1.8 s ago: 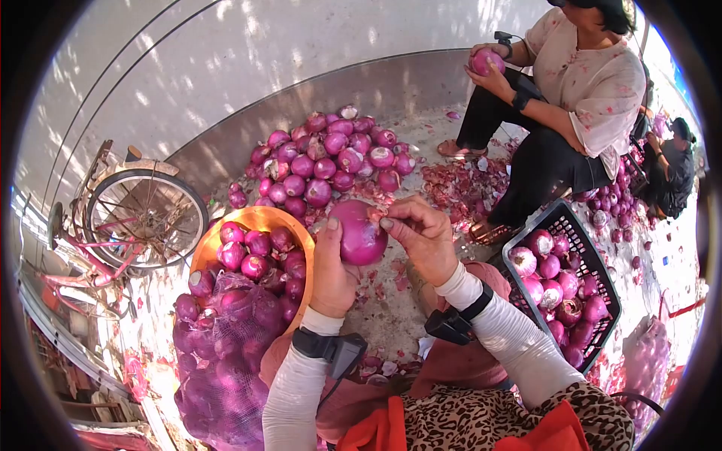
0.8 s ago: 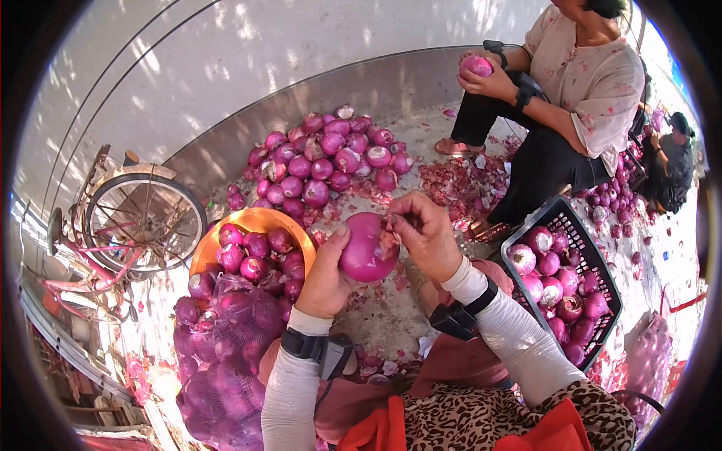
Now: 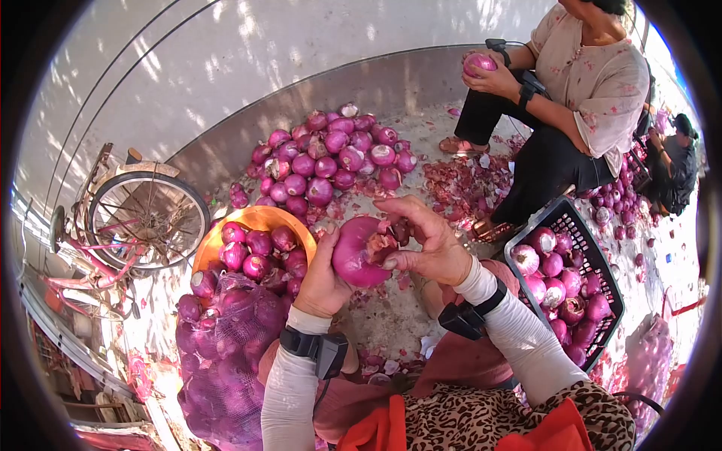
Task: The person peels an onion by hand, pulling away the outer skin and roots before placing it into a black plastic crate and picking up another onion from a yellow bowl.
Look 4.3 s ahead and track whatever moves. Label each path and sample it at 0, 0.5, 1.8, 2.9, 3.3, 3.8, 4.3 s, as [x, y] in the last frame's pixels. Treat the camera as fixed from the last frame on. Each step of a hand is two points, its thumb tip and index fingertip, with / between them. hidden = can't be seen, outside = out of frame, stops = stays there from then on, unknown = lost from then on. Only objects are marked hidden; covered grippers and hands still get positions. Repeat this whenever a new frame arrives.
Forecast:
large red onion with a white patch: [363, 253] [361, 258] [356, 262] [338, 239] [349, 239] [349, 235] [345, 231]
left hand: [330, 223]/[366, 218] [339, 232]/[362, 230] [328, 232]/[355, 227] [300, 220]/[335, 213] [313, 217]/[348, 211] [316, 216]/[349, 210] [345, 231]/[323, 206]
right hand: [385, 257]/[380, 210] [394, 250]/[391, 244] [384, 256]/[377, 240] [376, 264]/[372, 239] [375, 250]/[373, 228] [373, 248]/[379, 239] [376, 230]/[381, 217]

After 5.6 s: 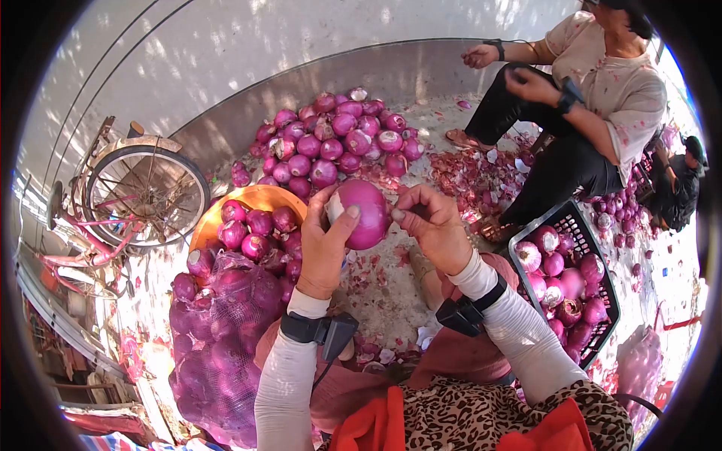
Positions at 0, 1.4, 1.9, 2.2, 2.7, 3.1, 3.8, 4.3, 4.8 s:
large red onion with a white patch: [359, 214] [387, 204] [390, 209] [393, 204] [397, 199] [401, 195] [412, 192] [403, 198] [402, 199]
left hand: [354, 208]/[341, 188] [344, 202]/[343, 220] [364, 214]/[353, 232] [352, 207]/[356, 227] [372, 215]/[363, 216] [377, 222]/[373, 225] [392, 225]/[376, 222] [375, 220]/[366, 222] [354, 210]/[359, 215]
right hand: [394, 214]/[400, 209] [432, 174]/[380, 183] [425, 183]/[383, 187] [427, 177]/[385, 182] [435, 175]/[392, 179] [436, 172]/[397, 173] [452, 165]/[403, 171] [442, 169]/[401, 176] [438, 172]/[399, 177]

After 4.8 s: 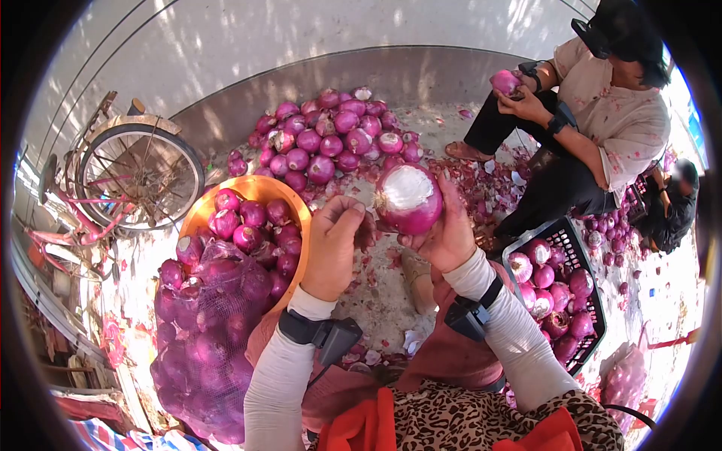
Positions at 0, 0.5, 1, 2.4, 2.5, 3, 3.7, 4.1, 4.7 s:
large red onion with a white patch: [408, 200] [407, 199] [410, 199] [410, 199] [420, 190] [408, 200] [412, 200] [408, 201] [405, 204]
left hand: [361, 206]/[366, 211] [377, 220]/[371, 211] [348, 208]/[346, 203] [373, 220]/[375, 222] [377, 217]/[380, 223] [383, 218]/[380, 229] [382, 215]/[378, 226] [384, 220]/[378, 229] [372, 225]/[371, 226]
right hand: [447, 176]/[407, 177] [445, 177]/[406, 176] [448, 174]/[405, 177] [450, 175]/[416, 170] [453, 171]/[422, 163] [441, 179]/[415, 172] [449, 173]/[412, 175] [439, 180]/[409, 175] [436, 182]/[407, 180]

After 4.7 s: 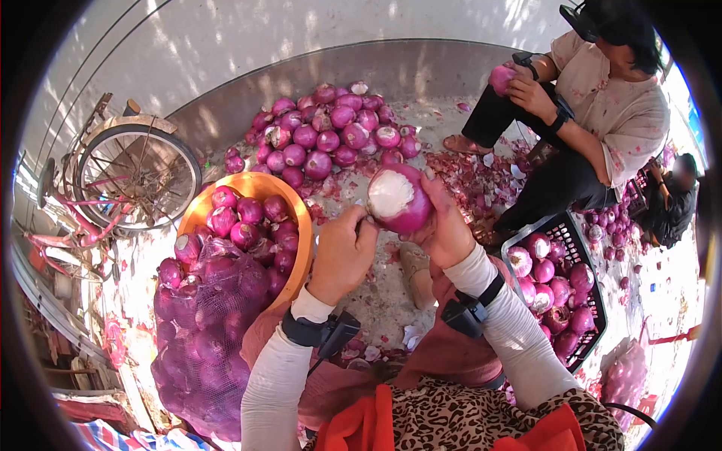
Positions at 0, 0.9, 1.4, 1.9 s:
left hand: [366, 220]/[365, 221] [356, 206]/[352, 206] [363, 210]/[359, 209] [362, 210]/[358, 210]

